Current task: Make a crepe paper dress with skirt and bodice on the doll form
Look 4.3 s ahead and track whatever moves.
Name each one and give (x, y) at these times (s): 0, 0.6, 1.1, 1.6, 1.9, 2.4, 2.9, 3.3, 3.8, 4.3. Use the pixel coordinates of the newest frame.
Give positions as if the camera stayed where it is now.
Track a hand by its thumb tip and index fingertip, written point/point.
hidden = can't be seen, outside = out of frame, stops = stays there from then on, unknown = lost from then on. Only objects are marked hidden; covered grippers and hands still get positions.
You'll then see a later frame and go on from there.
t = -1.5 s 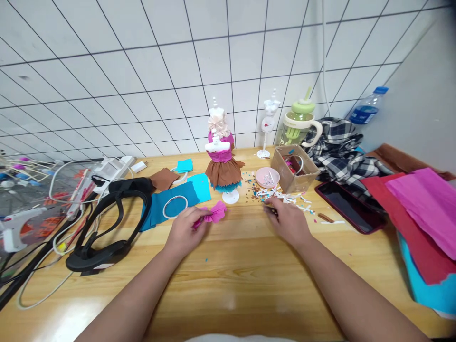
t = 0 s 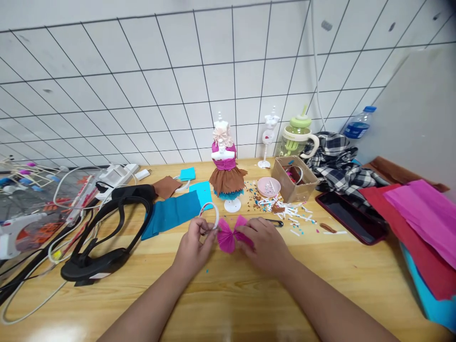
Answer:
thin white tape roll: (209, 217) (227, 240) (229, 242) (228, 245) (235, 258) (230, 251) (224, 244) (222, 242) (216, 244) (176, 213)
left hand: (215, 233)/(208, 232) (232, 262)/(234, 250) (227, 260)/(241, 255) (230, 265)/(237, 262) (228, 267)/(239, 262) (230, 268)/(238, 267) (231, 267)/(236, 257) (227, 260)/(229, 256) (220, 252)/(216, 263) (189, 220)/(188, 219)
right hand: (241, 241)/(237, 235) (239, 254)/(233, 241) (237, 256)/(234, 239) (238, 261)/(238, 235) (242, 255)/(234, 243) (247, 241)/(243, 230) (239, 251)/(239, 244) (243, 247)/(248, 241) (239, 250)/(238, 255) (249, 242)/(250, 247)

